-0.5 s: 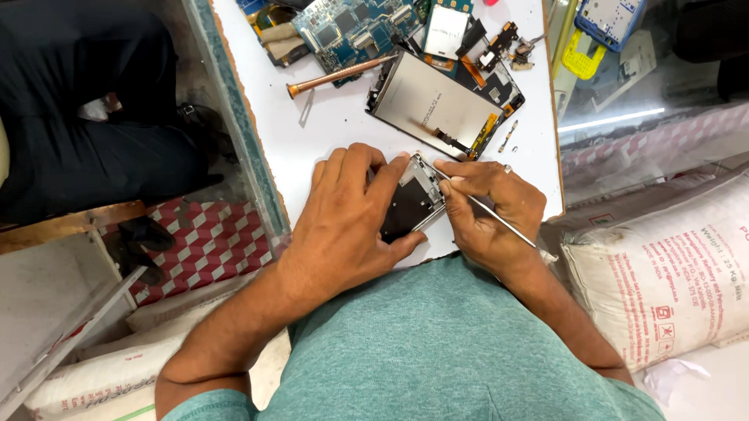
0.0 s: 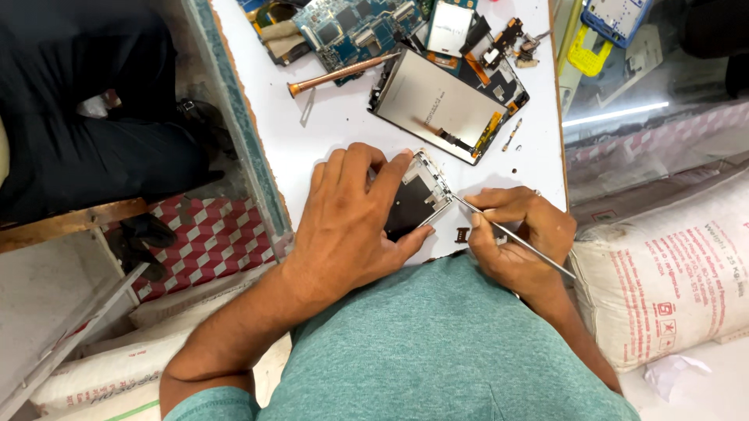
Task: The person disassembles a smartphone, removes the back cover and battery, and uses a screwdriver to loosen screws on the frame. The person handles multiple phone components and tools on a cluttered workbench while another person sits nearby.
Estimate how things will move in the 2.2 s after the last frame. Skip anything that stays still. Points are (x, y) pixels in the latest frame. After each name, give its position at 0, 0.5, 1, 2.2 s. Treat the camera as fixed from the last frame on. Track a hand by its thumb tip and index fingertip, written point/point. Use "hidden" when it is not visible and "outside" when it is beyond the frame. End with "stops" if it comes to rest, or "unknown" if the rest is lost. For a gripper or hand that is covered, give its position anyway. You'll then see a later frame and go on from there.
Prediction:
thin metal pry tool: (513, 236) (496, 238) (505, 239) (466, 216)
right hand: (465, 210)/(484, 211) (457, 207)/(476, 210) (462, 211)/(483, 211) (438, 190)/(451, 191)

